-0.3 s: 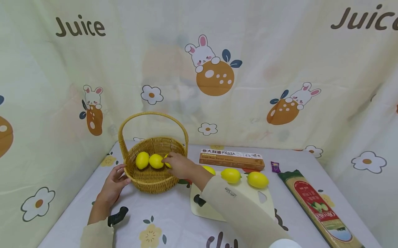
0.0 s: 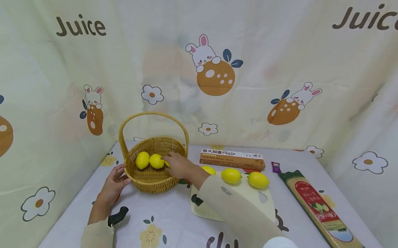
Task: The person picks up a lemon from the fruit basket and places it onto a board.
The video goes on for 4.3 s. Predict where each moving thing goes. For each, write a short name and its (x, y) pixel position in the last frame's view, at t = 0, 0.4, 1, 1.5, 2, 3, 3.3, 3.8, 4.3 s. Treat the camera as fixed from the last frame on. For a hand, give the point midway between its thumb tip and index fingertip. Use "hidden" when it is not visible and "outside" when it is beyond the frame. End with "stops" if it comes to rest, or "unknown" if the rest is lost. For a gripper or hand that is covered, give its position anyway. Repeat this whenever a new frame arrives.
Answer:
yellow lemon: (168, 163) (167, 164) (167, 166) (166, 167) (167, 168) (166, 167) (166, 166) (170, 167) (177, 171)
right hand: (171, 163) (170, 160) (171, 160) (174, 163) (174, 165) (174, 163) (174, 163) (178, 165) (185, 167)

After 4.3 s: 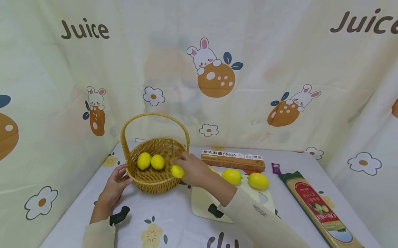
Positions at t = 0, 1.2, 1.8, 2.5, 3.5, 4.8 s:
yellow lemon: (178, 171) (195, 189) (200, 194) (201, 199) stops
right hand: (186, 168) (202, 187) (206, 192) (207, 196) (204, 194) (168, 171)

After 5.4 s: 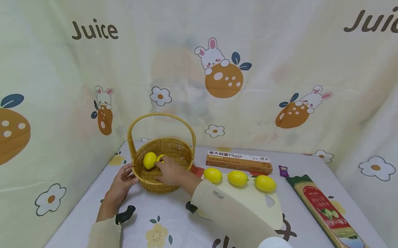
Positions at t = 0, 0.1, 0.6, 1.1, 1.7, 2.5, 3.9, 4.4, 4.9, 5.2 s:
yellow lemon: (161, 159) (161, 159) (161, 161) (162, 163) (164, 171) (166, 168) (194, 171) (210, 177) (224, 189) (230, 194)
right hand: (163, 169) (163, 168) (164, 164) (168, 166) (171, 166) (173, 165) (197, 170) (213, 176) (226, 186) (231, 191)

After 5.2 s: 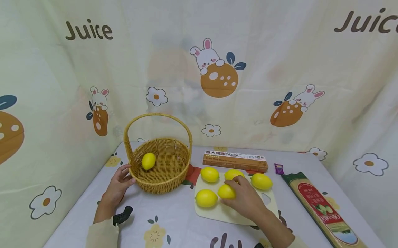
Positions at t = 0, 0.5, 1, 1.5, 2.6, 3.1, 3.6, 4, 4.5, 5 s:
yellow lemon: (227, 192) (232, 198) (234, 201) stops
right hand: (228, 189) (233, 194) (235, 197) (234, 198) (212, 180) (188, 173) (173, 167) (167, 167) (157, 165) (151, 164)

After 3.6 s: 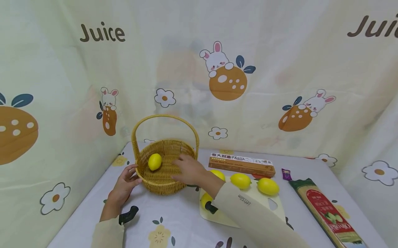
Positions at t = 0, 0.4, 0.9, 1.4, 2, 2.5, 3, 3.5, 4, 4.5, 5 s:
yellow lemon: (155, 162) (155, 162) (155, 162) (153, 162) (155, 167) (160, 166) (166, 164) (172, 167) (181, 169) (192, 176) (220, 180)
right hand: (179, 169) (173, 169) (163, 166) (158, 165) (163, 163) (169, 163) (175, 163) (179, 165) (187, 167) (198, 174) (225, 179)

